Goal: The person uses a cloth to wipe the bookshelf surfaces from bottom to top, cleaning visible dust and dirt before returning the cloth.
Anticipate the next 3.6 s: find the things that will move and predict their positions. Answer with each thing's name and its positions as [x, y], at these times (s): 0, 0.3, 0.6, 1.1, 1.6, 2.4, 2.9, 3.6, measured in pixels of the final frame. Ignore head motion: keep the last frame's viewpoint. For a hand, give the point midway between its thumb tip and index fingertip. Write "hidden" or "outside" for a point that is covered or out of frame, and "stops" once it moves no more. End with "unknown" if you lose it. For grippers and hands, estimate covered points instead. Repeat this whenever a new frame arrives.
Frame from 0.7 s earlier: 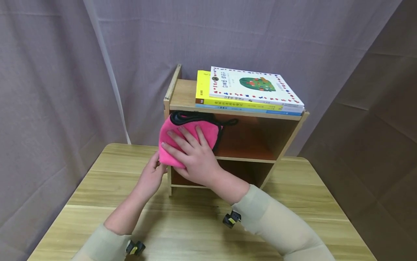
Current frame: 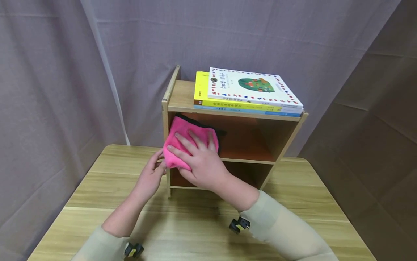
pink cloth with black trim: [191, 144] [194, 145] [194, 144] [192, 145] [190, 146] [187, 149] [177, 147] [183, 93]
right hand: [180, 156] [183, 157] [185, 157] [190, 157] [196, 158] [193, 163] [185, 164] [190, 115]

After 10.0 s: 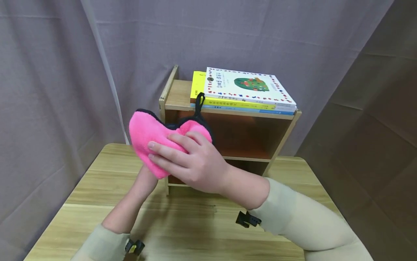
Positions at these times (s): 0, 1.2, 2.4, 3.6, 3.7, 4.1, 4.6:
pink cloth with black trim: [167, 142] [223, 193] [239, 212] [238, 216] [239, 217] [239, 219] [240, 221]
right hand: [164, 159] [221, 203] [239, 220] [237, 229] [237, 229] [236, 233] [237, 233]

